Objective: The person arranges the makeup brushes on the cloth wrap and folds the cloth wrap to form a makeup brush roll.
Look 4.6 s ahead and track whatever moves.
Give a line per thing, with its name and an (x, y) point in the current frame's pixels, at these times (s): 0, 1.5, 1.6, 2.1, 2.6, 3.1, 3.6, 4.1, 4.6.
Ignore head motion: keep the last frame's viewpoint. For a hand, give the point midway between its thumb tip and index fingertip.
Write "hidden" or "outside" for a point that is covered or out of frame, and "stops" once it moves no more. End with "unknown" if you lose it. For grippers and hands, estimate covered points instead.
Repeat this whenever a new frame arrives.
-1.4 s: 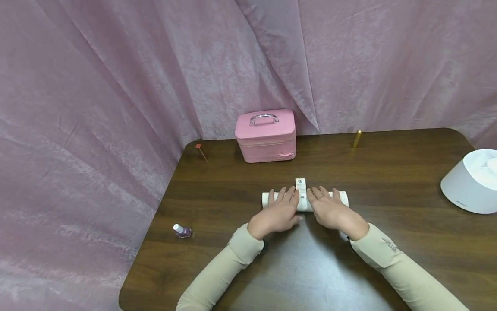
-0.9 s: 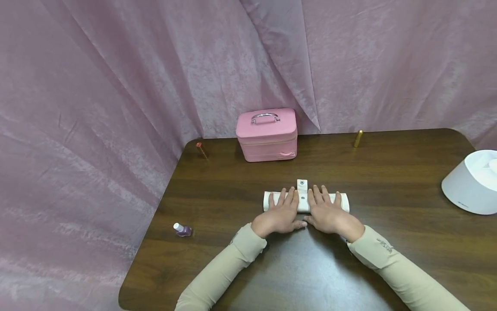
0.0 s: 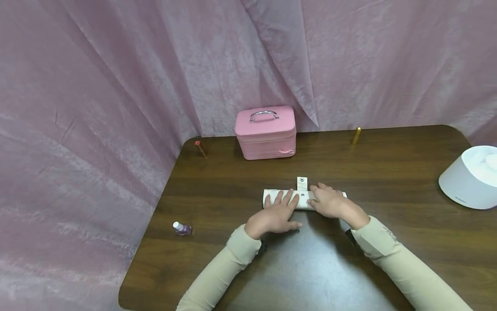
left hand: (297, 208) (294, 200) stops
right hand: (307, 193) (300, 184) (300, 185) (301, 190) (303, 194) (301, 197) (299, 196) (301, 197) (307, 200)

